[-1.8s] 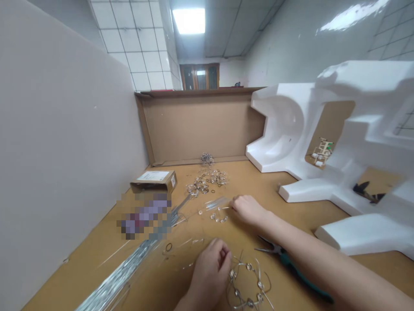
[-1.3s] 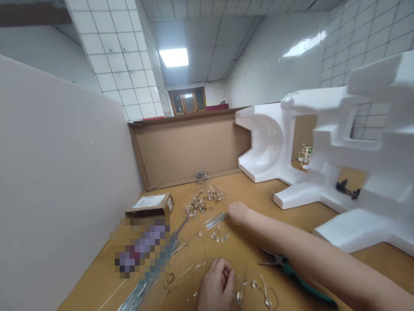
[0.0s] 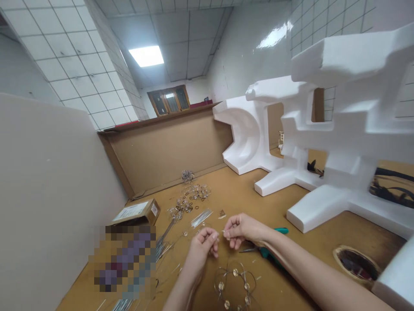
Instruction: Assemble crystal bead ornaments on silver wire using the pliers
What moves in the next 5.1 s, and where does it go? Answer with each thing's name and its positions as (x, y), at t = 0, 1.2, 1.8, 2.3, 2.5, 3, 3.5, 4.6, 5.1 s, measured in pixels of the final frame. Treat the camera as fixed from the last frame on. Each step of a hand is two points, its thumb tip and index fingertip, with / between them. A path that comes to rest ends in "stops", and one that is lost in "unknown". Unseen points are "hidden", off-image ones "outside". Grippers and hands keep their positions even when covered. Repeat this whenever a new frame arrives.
green-handled needle-nose pliers: (265, 248) (265, 248) (265, 248) (265, 248) (264, 251) (267, 245) (267, 221) (256, 247) (254, 249)
short silver wire piece: (221, 233) (220, 236) (222, 248) (221, 241) (215, 250) (215, 258) (217, 260) (221, 269) (222, 272)
left hand: (219, 233)/(217, 238) (221, 234)/(217, 240) (225, 238)/(220, 241) (219, 238)/(217, 244) (219, 245)/(215, 253) (219, 250)/(217, 256) (216, 255)/(214, 259) (220, 263)/(216, 265) (222, 266)/(219, 269)
right hand: (223, 236)/(225, 235) (221, 234)/(224, 236) (228, 233)/(227, 235) (225, 237)/(225, 241) (249, 249)/(247, 237) (285, 260)/(268, 240) (277, 236)/(261, 229) (261, 237)/(252, 233) (261, 235)/(252, 236)

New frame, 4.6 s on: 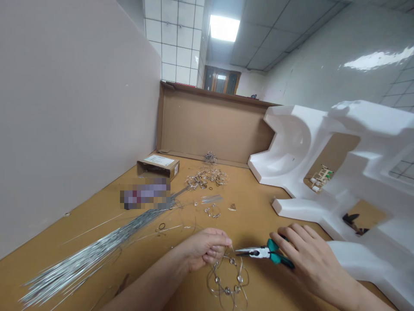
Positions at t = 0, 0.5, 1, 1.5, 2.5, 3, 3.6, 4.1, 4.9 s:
wire ring ornament with crystal beads: (228, 278) (228, 278) (228, 278) (228, 278) (228, 278) (228, 278) (228, 278) (228, 278) (229, 263)
green-handled needle-nose pliers: (272, 252) (270, 253) (274, 256) (281, 249) (263, 253) (265, 263) (264, 253) (277, 238) (277, 238)
short silver wire piece: (232, 249) (231, 252) (237, 252) (234, 239) (234, 244) (231, 245) (234, 242) (233, 242) hidden
left hand: (233, 243)/(225, 243) (234, 247)/(228, 248) (241, 246)/(233, 249) (231, 242)/(223, 251) (232, 243)/(225, 248) (229, 242)/(223, 254) (229, 242)/(225, 250) (232, 243)/(229, 250) (224, 243)/(222, 251)
right hand: (283, 247)/(272, 238) (284, 246)/(271, 240) (297, 267)/(287, 267) (294, 255)/(284, 245) (278, 252)/(263, 244) (284, 276)/(271, 270) (265, 255)/(264, 246) (235, 240)/(232, 248) (246, 234)/(243, 245)

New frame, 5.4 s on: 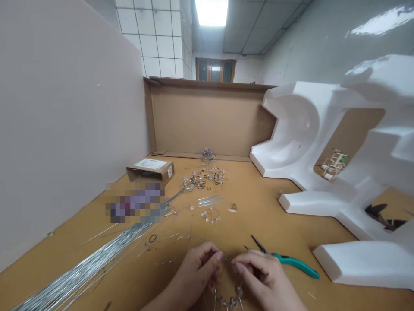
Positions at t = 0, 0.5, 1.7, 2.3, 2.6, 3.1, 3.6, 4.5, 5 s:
wire ring ornament with crystal beads: (226, 287) (225, 295) (223, 305) (229, 290) (230, 290) (229, 293) (232, 298) (229, 295) (231, 298)
left hand: (224, 252)/(222, 266) (227, 257)/(227, 274) (221, 256)/(221, 263) (222, 264)/(227, 274) (226, 267)/(229, 278) (224, 269)/(231, 282) (222, 271)/(224, 287) (226, 260)/(223, 270) (221, 271)/(221, 278)
right hand: (236, 265)/(231, 271) (234, 270)/(225, 279) (239, 308)/(246, 301) (243, 276)/(238, 280) (239, 273)/(234, 274) (239, 277)/(232, 275) (236, 279)/(229, 279) (235, 276)/(232, 284) (236, 274)/(232, 283)

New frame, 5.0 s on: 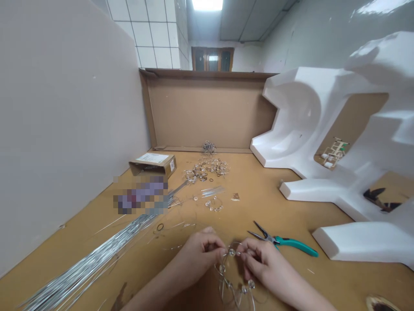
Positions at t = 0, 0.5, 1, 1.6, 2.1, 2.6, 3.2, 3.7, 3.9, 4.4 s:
wire ring ornament with crystal beads: (236, 275) (235, 271) (238, 275) (234, 275) (229, 276) (226, 278) (219, 282) (216, 290) (217, 299) (217, 303)
green-handled needle-nose pliers: (276, 241) (276, 241) (276, 241) (276, 241) (276, 241) (276, 241) (277, 247) (298, 271) (292, 270) (283, 286)
left hand: (227, 252)/(227, 258) (226, 249)/(224, 258) (224, 257)/(227, 268) (226, 248)/(219, 253) (228, 245)/(224, 250) (226, 240)/(226, 250) (221, 238)/(217, 244) (226, 248)/(224, 255) (225, 250)/(223, 255) (229, 257)/(226, 263)
right hand: (241, 255)/(237, 262) (244, 253)/(239, 260) (242, 255)/(240, 260) (240, 253)/(238, 263) (235, 255)/(234, 267) (234, 255)/(232, 266) (294, 268)/(275, 237) (315, 284)/(300, 272) (309, 284)/(297, 274) (308, 306)/(291, 296)

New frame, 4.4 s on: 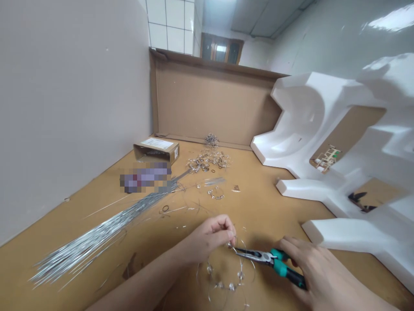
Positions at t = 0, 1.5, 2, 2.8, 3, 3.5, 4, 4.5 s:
wire ring ornament with crystal beads: (224, 269) (229, 260) (242, 265) (237, 263) (237, 262) (235, 260) (239, 258) (242, 253)
green-handled needle-nose pliers: (277, 261) (281, 264) (294, 259) (263, 255) (262, 254) (266, 254) (263, 253) (264, 248)
left hand: (235, 234)/(232, 239) (237, 228)/(234, 236) (239, 239)/(236, 245) (237, 235)/(233, 242) (238, 235)/(234, 242) (236, 234)/(234, 242) (240, 237)/(237, 244) (236, 241)/(234, 230)
right hand: (296, 276)/(284, 269) (301, 281)/(294, 284) (310, 277)/(295, 264) (275, 263)/(270, 257) (276, 263)/(268, 257) (278, 260)/(271, 252) stops

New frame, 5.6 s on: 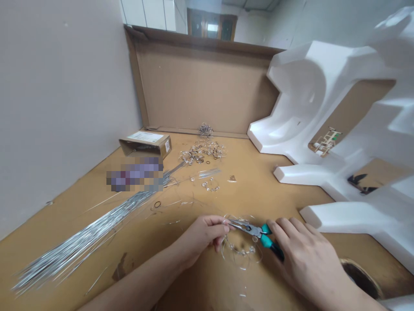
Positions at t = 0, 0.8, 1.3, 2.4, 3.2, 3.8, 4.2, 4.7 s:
wire ring ornament with crystal beads: (241, 242) (236, 247) (235, 247) (231, 243) (227, 242) (231, 237) (234, 241) (230, 233)
green-handled needle-nose pliers: (265, 235) (266, 241) (267, 242) (270, 239) (254, 210) (257, 205) stops
left hand: (231, 227)/(233, 231) (229, 222)/(234, 235) (229, 221)/(234, 236) (219, 223)/(215, 227) (215, 219)/(221, 224) (221, 220)/(227, 221) (224, 219)/(230, 217) (221, 212)/(226, 211)
right hand: (275, 239)/(269, 232) (279, 253)/(272, 247) (278, 252)/(275, 247) (285, 259)/(267, 238) (253, 212)/(251, 202) (240, 217)/(237, 223) (236, 220)/(232, 223) (242, 215)/(235, 209)

